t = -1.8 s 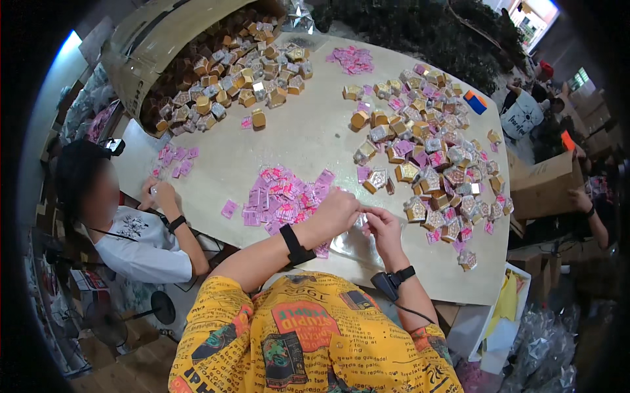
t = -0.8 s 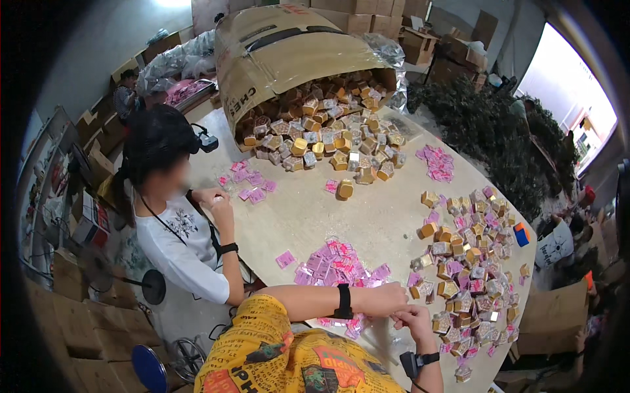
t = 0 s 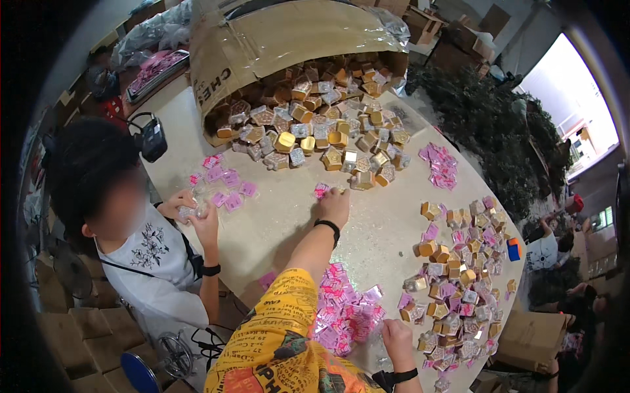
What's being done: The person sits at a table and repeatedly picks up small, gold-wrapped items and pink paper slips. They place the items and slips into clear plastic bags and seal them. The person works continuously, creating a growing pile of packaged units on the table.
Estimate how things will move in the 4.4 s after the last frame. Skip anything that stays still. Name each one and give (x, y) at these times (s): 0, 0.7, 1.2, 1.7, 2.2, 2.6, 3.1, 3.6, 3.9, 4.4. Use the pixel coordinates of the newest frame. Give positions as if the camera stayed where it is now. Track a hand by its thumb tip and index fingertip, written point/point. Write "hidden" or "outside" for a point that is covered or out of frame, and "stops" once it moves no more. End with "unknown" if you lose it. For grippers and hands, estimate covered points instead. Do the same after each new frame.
gold pentagonal box: (336, 194) (375, 297) (378, 317) (380, 319) (380, 320) (380, 320) (379, 319) (381, 324) (386, 323) hidden
clear plastic bag: hidden (384, 307) (385, 324) (386, 325) (385, 324) (385, 325) (385, 326) (385, 329) (391, 321) hidden
left hand: (346, 206)/(346, 193) (372, 278)/(382, 277) (375, 295)/(385, 297) (376, 298)/(386, 298) (376, 298)/(384, 299) (376, 300)/(384, 301) (376, 298)/(384, 300) (380, 305)/(388, 305) (384, 304)/(383, 306) (352, 319)/(364, 308)
right hand: (385, 326)/(386, 324) (394, 325)/(396, 321) (395, 341)/(399, 342) (396, 342)/(400, 344) (395, 341)/(399, 342) (396, 342)/(398, 342) (394, 346)/(395, 341) (395, 342)/(394, 342) (411, 327)/(409, 327) (375, 340)/(379, 337)

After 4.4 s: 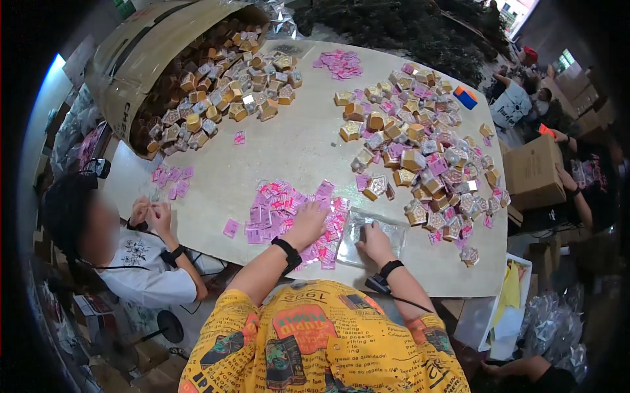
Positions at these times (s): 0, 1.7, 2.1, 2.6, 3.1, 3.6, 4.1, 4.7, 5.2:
clear plastic bag: hidden (341, 217) (334, 210) (352, 221) (359, 221) (354, 197) (336, 155) (341, 173) (346, 189)
pink paper slip: hidden (335, 210) (332, 206) (338, 198) (346, 190) (353, 182) (339, 143) (345, 165) (350, 183)
gold pentagonal box: hidden hidden hidden hidden hidden hidden hidden (272, 77) (285, 137)
gold pentagonal box: hidden hidden hidden hidden hidden hidden (273, 88) (291, 76) (302, 99)
handful of gold boxes: hidden hidden hidden hidden hidden hidden (254, 96) (260, 82) (254, 117)
left hand: (324, 227)/(328, 211) (322, 202)/(322, 202) (320, 199)/(318, 193) (349, 211)/(346, 207) (355, 217)/(356, 211) (352, 203)/(345, 201) (331, 157)/(334, 159) (295, 94)/(294, 75) (289, 135)/(287, 118)
right hand: (362, 238)/(365, 234) (358, 203)/(361, 204) (354, 201)/(352, 203) (360, 203)/(361, 204) (359, 216)/(357, 217) (356, 201)/(357, 203) (340, 154)/(339, 153) (376, 188)/(374, 183) (351, 189)/(350, 184)

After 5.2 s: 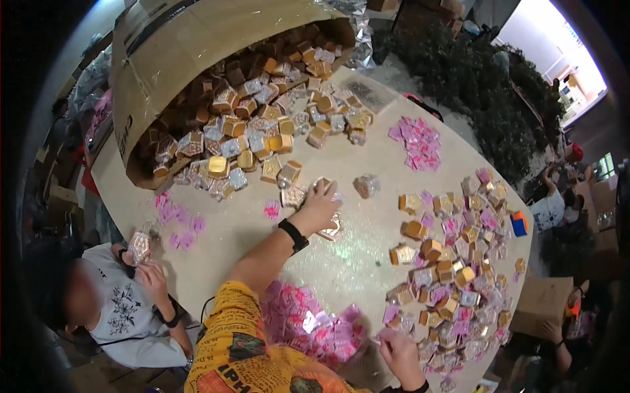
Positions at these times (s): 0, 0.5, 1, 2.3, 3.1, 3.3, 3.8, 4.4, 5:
clear plastic bag: (377, 341) (392, 342) (378, 355) (362, 369) (361, 371) (417, 347) hidden hidden hidden
gold pentagonal box: (330, 225) (345, 231) (365, 344) (352, 367) (356, 370) (413, 349) hidden hidden hidden
handful of gold boxes: (302, 192) (301, 207) stops
left hand: (336, 225)/(341, 200) (349, 241)/(342, 222) (346, 348)/(371, 340) (340, 366)/(364, 364) (351, 370)/(366, 362) (332, 362)/(349, 349) (305, 361)/(320, 347) (270, 377)/(282, 371) (350, 338)/(351, 311)
right hand: (382, 342)/(384, 338) (398, 353)/(401, 351) (390, 365)/(392, 366) (380, 373)/(380, 370) (374, 368)/(377, 365) (427, 348)/(430, 346) (389, 371)/(393, 361) outside/(524, 390) outside/(381, 382)

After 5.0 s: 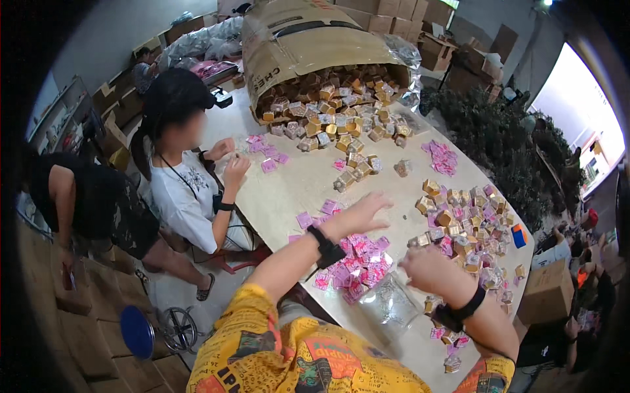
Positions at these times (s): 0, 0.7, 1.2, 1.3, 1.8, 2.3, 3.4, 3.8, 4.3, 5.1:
heap of gold boxes: (333, 106) (333, 106) (333, 106) (333, 106) (333, 106) (333, 106) (338, 115) (333, 129) (348, 138) (323, 146)
left hand: (388, 226)/(392, 203) (331, 220)/(331, 199) (382, 221)/(384, 200) (413, 247)/(416, 226) (463, 143)/(449, 119) (368, 148)/(358, 126) (326, 87)/(318, 86) (319, 92)/(310, 88) (341, 108)/(335, 98) (292, 103)/(281, 98)
right hand: (414, 284)/(408, 266) (407, 290)/(402, 272) (419, 286)/(416, 268) (446, 281)/(445, 261) (545, 187)/(546, 160) (460, 188)/(455, 156) (357, 97)/(365, 89) (349, 93)/(356, 86) (352, 125)/(360, 116) (333, 102)/(339, 88)

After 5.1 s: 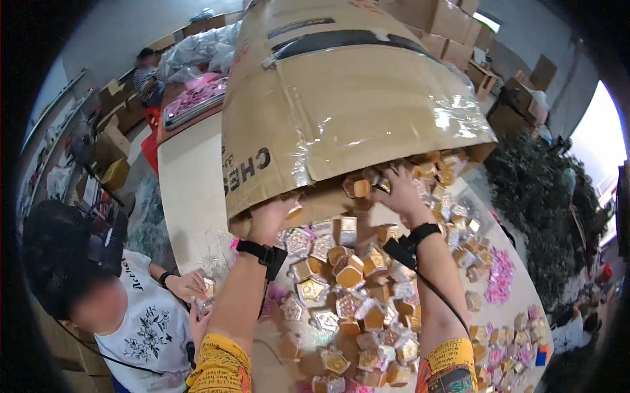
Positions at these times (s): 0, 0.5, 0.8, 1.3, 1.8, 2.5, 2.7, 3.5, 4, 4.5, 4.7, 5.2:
heap of gold boxes: (345, 270) (340, 277) (357, 295) (382, 318) stops
gold pentagonal box: hidden hidden hidden (460, 359) (458, 355) (467, 345) (474, 351) hidden hidden hidden hidden hidden
left hand: (300, 196)/(283, 178) (308, 201)/(295, 185) (363, 241)/(364, 216) (416, 304)/(429, 255) outside outside outside outside outside outside outside outside
right hand: (372, 196)/(384, 167) (383, 207)/(393, 185) (388, 270)/(392, 245) (463, 373)/(475, 361) outside (452, 356)/(457, 349) (459, 366)/(465, 356) (497, 386)/(506, 377) outside outside stops

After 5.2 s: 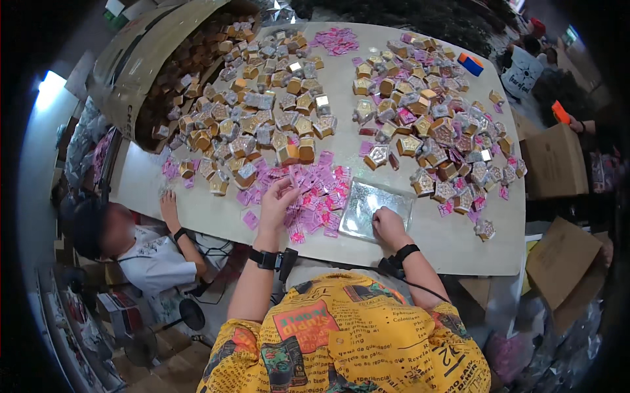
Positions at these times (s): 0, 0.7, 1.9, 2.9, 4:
clear plastic bag: (374, 213) (358, 209) (360, 210) (364, 213) (344, 210)
pink paper slip: (290, 186) (334, 189) (354, 215) (357, 211) (342, 208)
left hand: (297, 190)/(293, 179) (326, 180)/(334, 184) (329, 205)/(325, 199) (352, 222)/(351, 201) (339, 203)/(340, 197)
right hand: (375, 221)/(377, 220) (368, 209)/(369, 207) (372, 204)/(374, 204) (378, 212)/(377, 214) (351, 213)/(351, 216)

